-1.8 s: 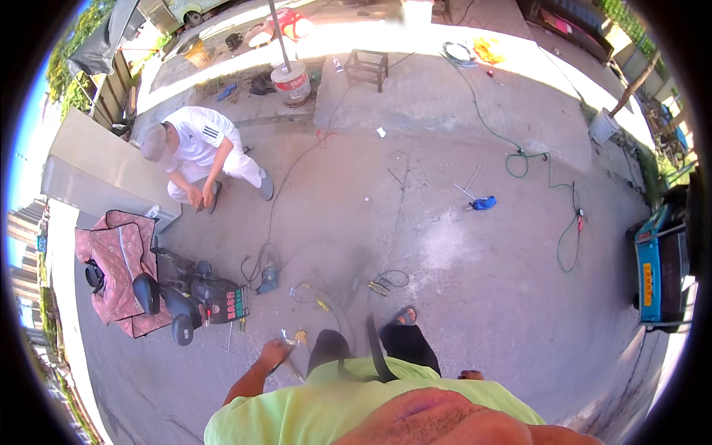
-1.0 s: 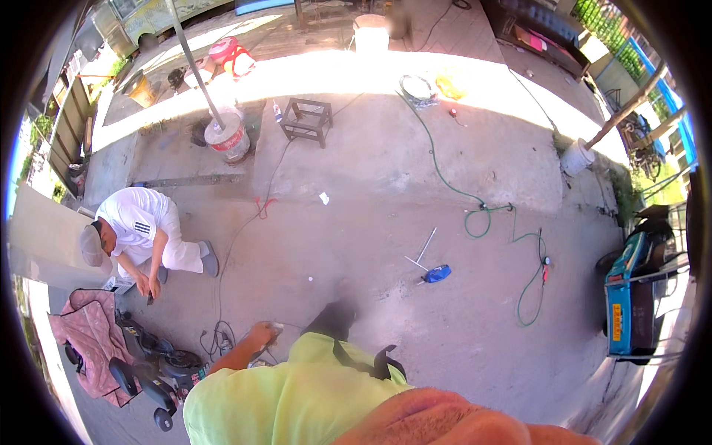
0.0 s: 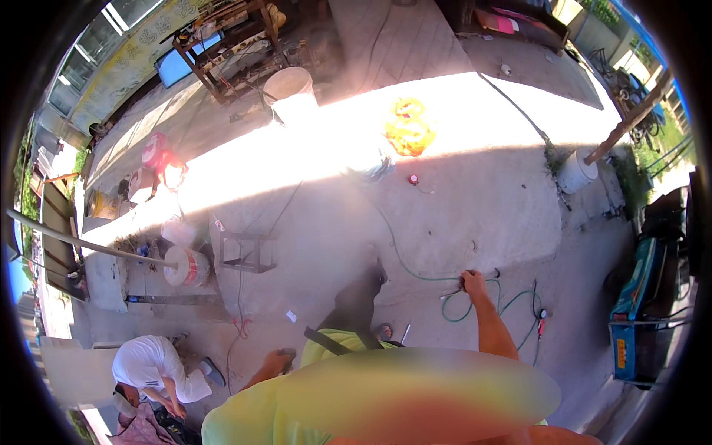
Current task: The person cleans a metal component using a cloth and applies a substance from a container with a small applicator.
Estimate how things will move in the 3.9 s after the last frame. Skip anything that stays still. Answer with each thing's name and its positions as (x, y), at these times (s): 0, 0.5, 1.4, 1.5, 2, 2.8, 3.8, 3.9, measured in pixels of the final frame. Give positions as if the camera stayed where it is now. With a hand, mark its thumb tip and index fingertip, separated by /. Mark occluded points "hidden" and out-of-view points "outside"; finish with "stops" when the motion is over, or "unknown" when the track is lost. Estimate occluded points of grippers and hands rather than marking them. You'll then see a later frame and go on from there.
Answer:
metal bracket with black lever arm: (287, 356) (326, 153) (409, 94) (409, 82) (411, 46) (411, 5) hidden hidden
left hand: (288, 357)/(289, 357) (328, 156)/(328, 158) (426, 90)/(426, 95) (422, 74)/(422, 79) (416, 24)/(418, 28) (404, 6)/(407, 10) outside outside
right hand: (460, 274)/(458, 276) (493, 282)/(493, 286) (509, 83)/(507, 84) (511, 87)/(510, 92) (519, 66)/(519, 69) (451, 5)/(453, 8) outside outside

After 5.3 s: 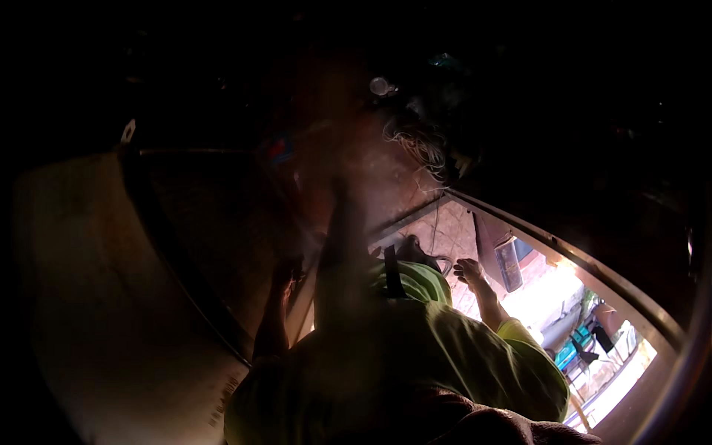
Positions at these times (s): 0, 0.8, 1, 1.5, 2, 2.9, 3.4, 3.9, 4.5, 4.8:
black plastic jar: hidden hidden hidden (407, 65) (407, 65) (406, 64) (391, 160) (351, 253) (336, 281) (336, 291)
left hand: (293, 257)/(296, 256) (249, 135)/(251, 140) (256, 122)/(256, 127) (238, 91)/(236, 98) (234, 78)/(233, 83) (245, 60)/(242, 67) (280, 18)/(280, 21) (354, 31)/(354, 32) (425, 118)/(425, 116) (471, 171)/(464, 167)
right hand: (457, 259)/(455, 261) (436, 151)/(434, 151) (428, 111)/(424, 113) (409, 74)/(405, 76) (408, 66)/(409, 69) (406, 71)/(412, 70) (379, 168)/(383, 178) (338, 258)/(337, 261) (323, 287)/(320, 286) (323, 296)/(320, 294)

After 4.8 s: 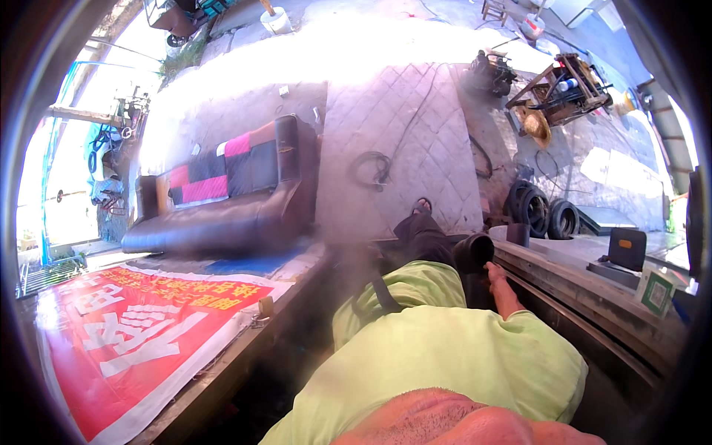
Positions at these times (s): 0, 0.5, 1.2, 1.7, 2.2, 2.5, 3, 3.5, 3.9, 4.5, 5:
metal bracket with black lever arm: hidden hidden hidden hidden (315, 24) outside outside outside outside outside outside
black plastic jar: (473, 253) (489, 182) (468, 93) (443, 77) (436, 18) (419, 6) outside outside outside outside outside
left hand: (316, 322)/(320, 322) (347, 265)/(346, 267) (327, 142)/(327, 147) (308, 41)/(310, 43) (320, 23)/(320, 26) outside outside outside outside outside outside
right hand: (484, 265)/(486, 263) (500, 194)/(499, 194) (478, 106)/(477, 108) (447, 93)/(449, 96) (434, 24)/(434, 28) (422, 11)/(421, 14) outside outside outside outside outside

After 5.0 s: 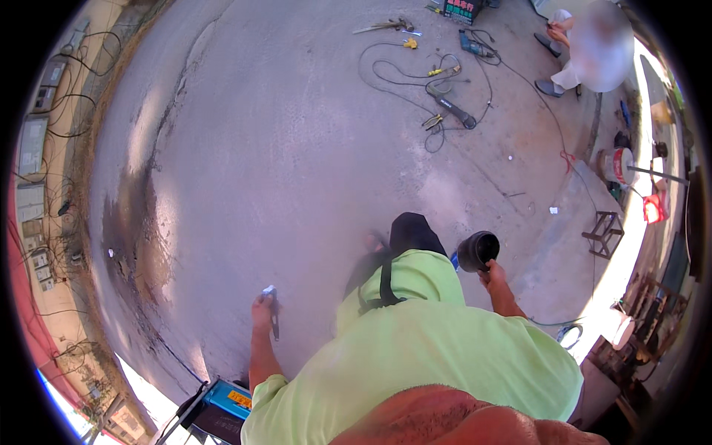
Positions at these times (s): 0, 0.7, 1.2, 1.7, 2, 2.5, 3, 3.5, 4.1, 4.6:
metal bracket with black lever arm: (274, 305) (259, 92) (345, 35) (383, 51) stops
black plastic jar: (478, 251) (466, 83) (442, 51) (433, 83) (419, 68) stops
left hand: (273, 297)/(275, 296) (265, 85)/(267, 89) (350, 33)/(347, 36) (387, 50)/(387, 53) stops
right hand: (488, 260)/(486, 261) (467, 181)/(466, 184) (463, 150)/(461, 154) (457, 180)/(456, 183) (446, 168)/(441, 173) (424, 72)/(426, 75) (395, 52)/(395, 56) stops

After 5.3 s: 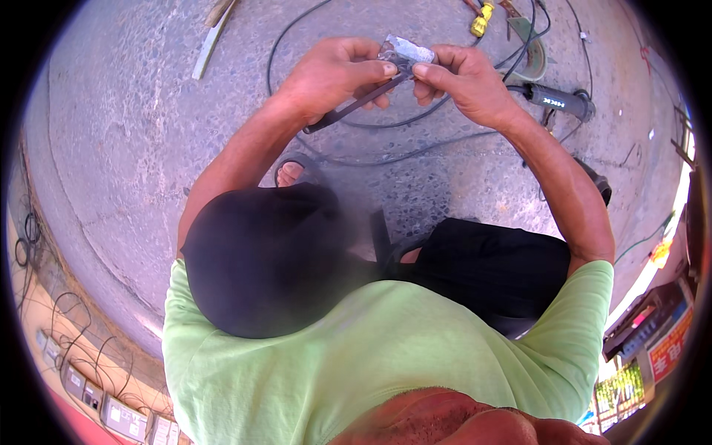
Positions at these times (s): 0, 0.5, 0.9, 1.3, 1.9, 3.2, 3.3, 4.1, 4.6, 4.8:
metal bracket with black lever arm: (385, 77) (380, 79) (377, 80) (373, 77) (366, 76) (300, 94) (304, 93) (363, 90) (373, 92) (375, 94)
thin metal applicator rod: outside outside outside outside outside outside outside (610, 212) stops
left hand: (394, 71)/(386, 79) (392, 71)/(391, 76) (388, 75)/(387, 78) (383, 74)/(380, 78) (373, 75)/(369, 77) (304, 91)/(311, 88) (307, 90)/(314, 87) (373, 86)/(376, 81) (383, 87)/(385, 84) (385, 90)/(386, 88)
right hand: (417, 70)/(417, 80) (411, 70)/(414, 88) (405, 75)/(408, 88) (398, 74)/(399, 84) (389, 77)/(395, 86) outside outside (611, 213)/(610, 211) (605, 212)/(607, 208) (605, 208)/(606, 203)

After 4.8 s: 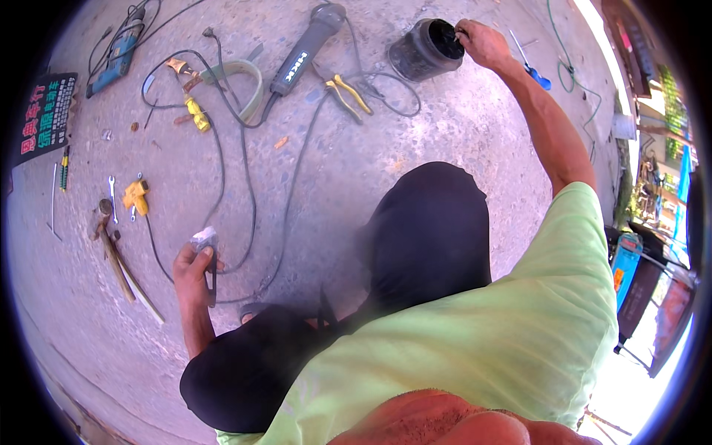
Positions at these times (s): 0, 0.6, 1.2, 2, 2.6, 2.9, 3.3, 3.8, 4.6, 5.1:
metal bracket with black lever arm: (208, 257) (209, 258) (209, 259) (191, 233) (189, 260) stops
thin metal applicator rod: (458, 38) (458, 35) (457, 34) (257, 67) (176, 244) (177, 252) (180, 258) (183, 255) (180, 254) (182, 231)
left hand: (207, 250)/(210, 243) (208, 251)/(211, 244) (208, 251)/(212, 244) (189, 227)/(194, 225) (183, 254)/(190, 253) (184, 256)/(191, 255) (185, 257)/(191, 250) stops
right hand: (461, 34)/(458, 30) (460, 32)/(458, 27) (460, 33)/(458, 27) (271, 61)/(263, 54) (184, 237)/(170, 239) (184, 244)/(171, 248) (188, 250)/(175, 256) (193, 248)/(178, 253) (187, 249)/(176, 250) (185, 233)/(180, 220)

